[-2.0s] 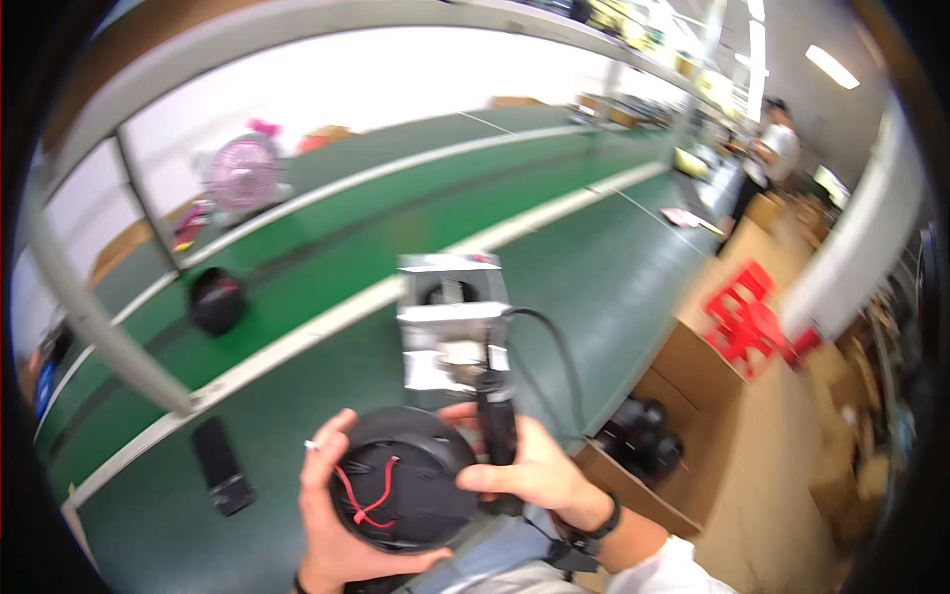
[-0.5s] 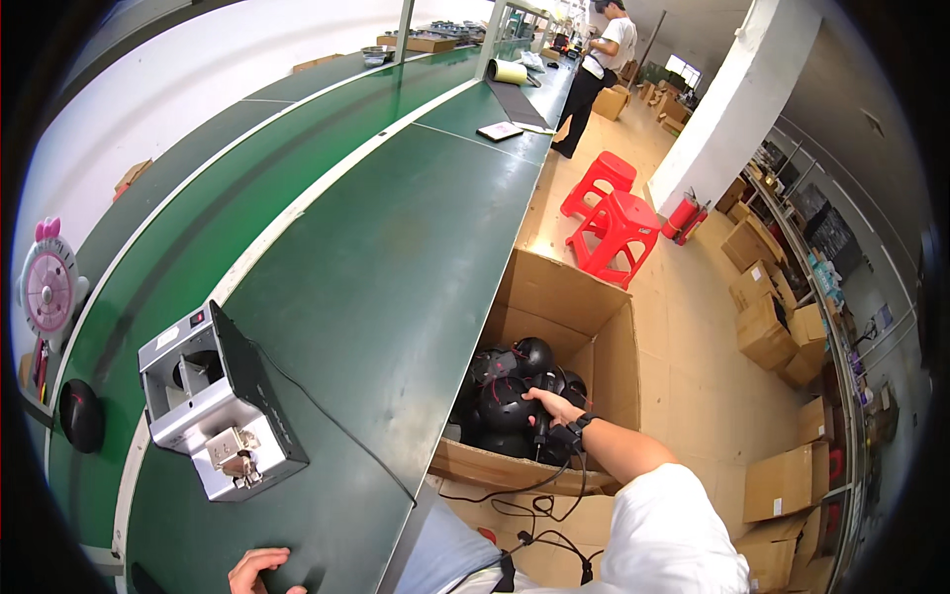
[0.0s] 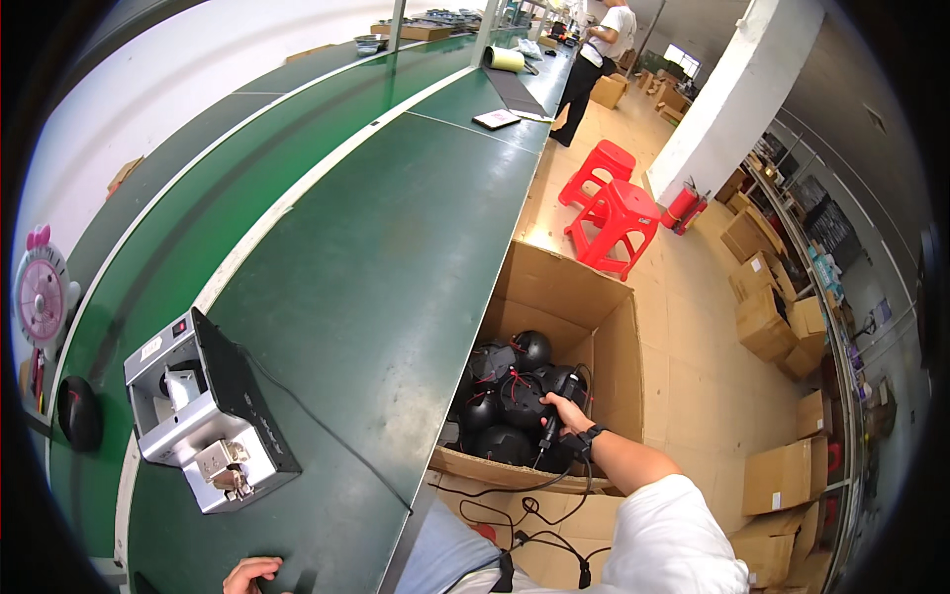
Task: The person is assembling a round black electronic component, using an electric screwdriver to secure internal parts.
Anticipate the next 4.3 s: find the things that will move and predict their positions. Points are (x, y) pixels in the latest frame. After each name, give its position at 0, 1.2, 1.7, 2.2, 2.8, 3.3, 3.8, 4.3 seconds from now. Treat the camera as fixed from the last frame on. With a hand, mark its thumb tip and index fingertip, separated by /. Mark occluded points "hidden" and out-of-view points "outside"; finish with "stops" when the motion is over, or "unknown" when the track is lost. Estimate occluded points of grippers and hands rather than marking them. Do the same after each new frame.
round black housing with red wires: (79, 413) (112, 367) (168, 478) (262, 548) (241, 583) (264, 551) (274, 551) hidden
black and yellow electric screwdriver: (557, 414) (477, 432) (219, 522) (243, 568) (224, 544) (164, 553) (155, 445) hidden
left hand: (288, 592)/(275, 567) (112, 397)/(79, 390) unknown
right hand: (543, 397)/(546, 399) (463, 420)/(447, 387) (222, 588)/(179, 499) outside/(203, 546) (206, 576)/(201, 542) (144, 527)/(124, 493) (137, 450)/(139, 425) unknown

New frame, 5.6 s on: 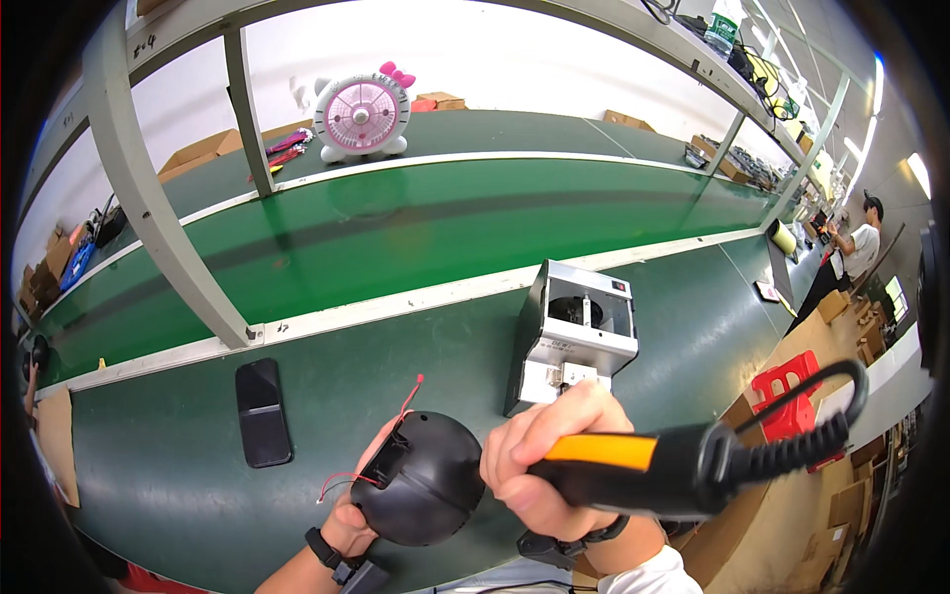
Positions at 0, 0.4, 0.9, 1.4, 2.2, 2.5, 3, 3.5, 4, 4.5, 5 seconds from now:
round black housing with red wires: (419, 477) (430, 476) (410, 445) (412, 437) (408, 443) (418, 451) (422, 449) (419, 446) (425, 446) (427, 450) (429, 454)
black and yellow electric screwdriver: (623, 471) (628, 462) (665, 354) (658, 423) (532, 451) (550, 493) (711, 441) (666, 351) (645, 474) (591, 465) (549, 506)
left hand: (383, 512)/(423, 417) (366, 515)/(426, 419) (357, 476)/(402, 405) (372, 470)/(395, 396) (377, 479)/(393, 399) (380, 487)/(406, 409) (390, 484)/(404, 404) (385, 480)/(399, 401) (424, 490)/(393, 396) unknown
right hand: (488, 479)/(521, 441) (552, 490)/(579, 436) (625, 341)/(643, 331) (634, 423)/(645, 375) (480, 470)/(507, 418) (475, 524)/(512, 460) (671, 441)/(691, 388) (629, 342)/(643, 327) (705, 475)/(678, 416) (606, 482)/(598, 405) (544, 528)/(552, 472)

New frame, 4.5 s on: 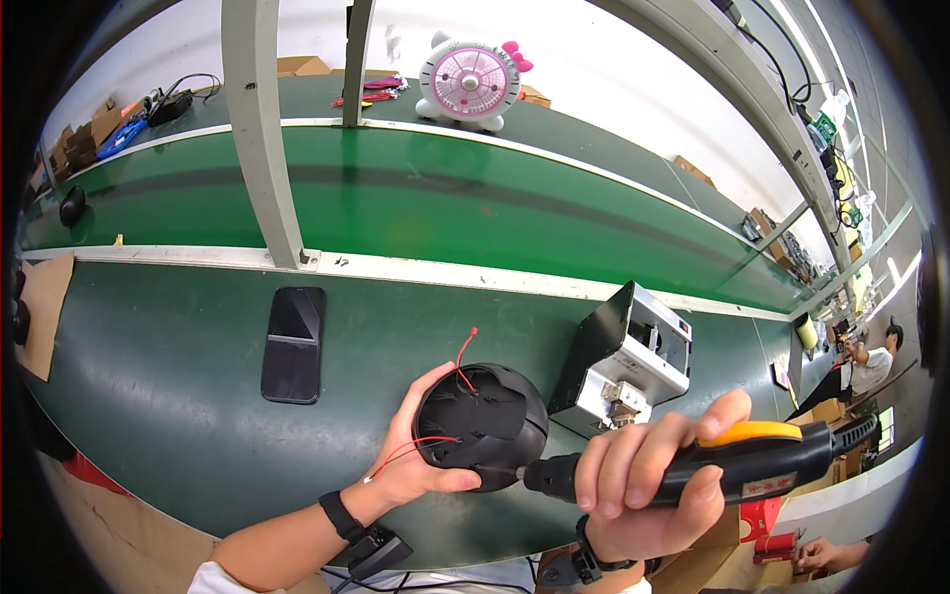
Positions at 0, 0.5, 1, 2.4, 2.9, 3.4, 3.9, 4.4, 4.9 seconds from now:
round black housing with red wires: (482, 430) (485, 435) (492, 444) (628, 488) (704, 525) (681, 527) (682, 538) (702, 532) (697, 530)
black and yellow electric screwdriver: (705, 466) (660, 501) (648, 514) (803, 493) (738, 556) (717, 555) (715, 569) (735, 566) (754, 562)
right hand: (728, 477)/(711, 418) (660, 518)/(662, 470) (642, 543)/(647, 482) (669, 502)/(656, 464) (716, 541)/(708, 543) (686, 545)/(676, 541) (686, 559)/(674, 547) (711, 538)/(685, 525) (648, 590)/(627, 579)

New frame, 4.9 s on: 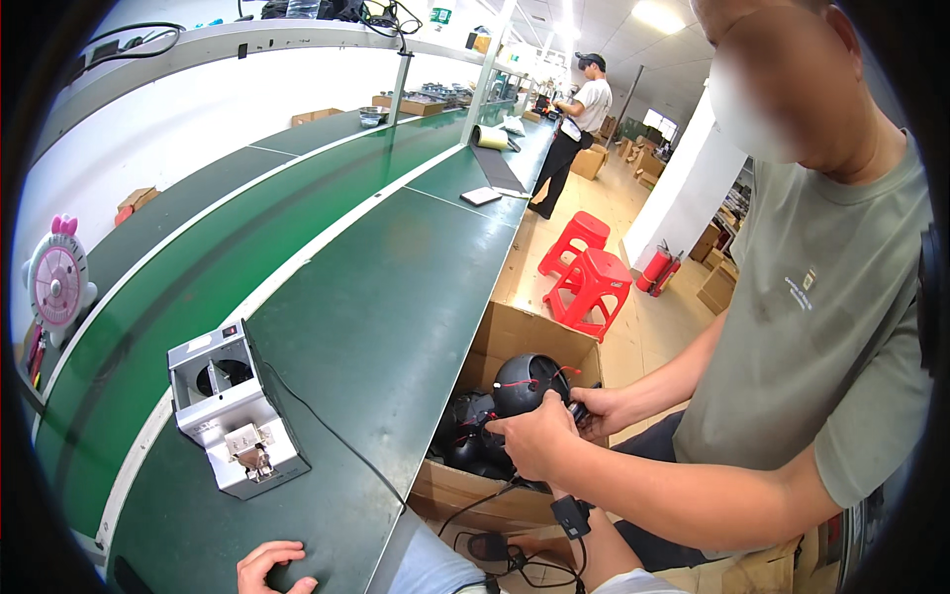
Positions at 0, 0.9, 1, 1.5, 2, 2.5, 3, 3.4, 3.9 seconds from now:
round black housing with red wires: (530, 389) (489, 388) (478, 386) (431, 395) (497, 361) (509, 401) hidden hidden hidden
black and yellow electric screwdriver: (573, 414) (687, 252) stops
right hand: (559, 468)/(527, 483) (531, 400)/(508, 397) (520, 400)/(507, 393) (471, 401)/(474, 391) (515, 375)/(499, 371) (495, 385)/(483, 388) (487, 383)/(481, 397) (458, 374)/(453, 383) (474, 368)/(464, 368)

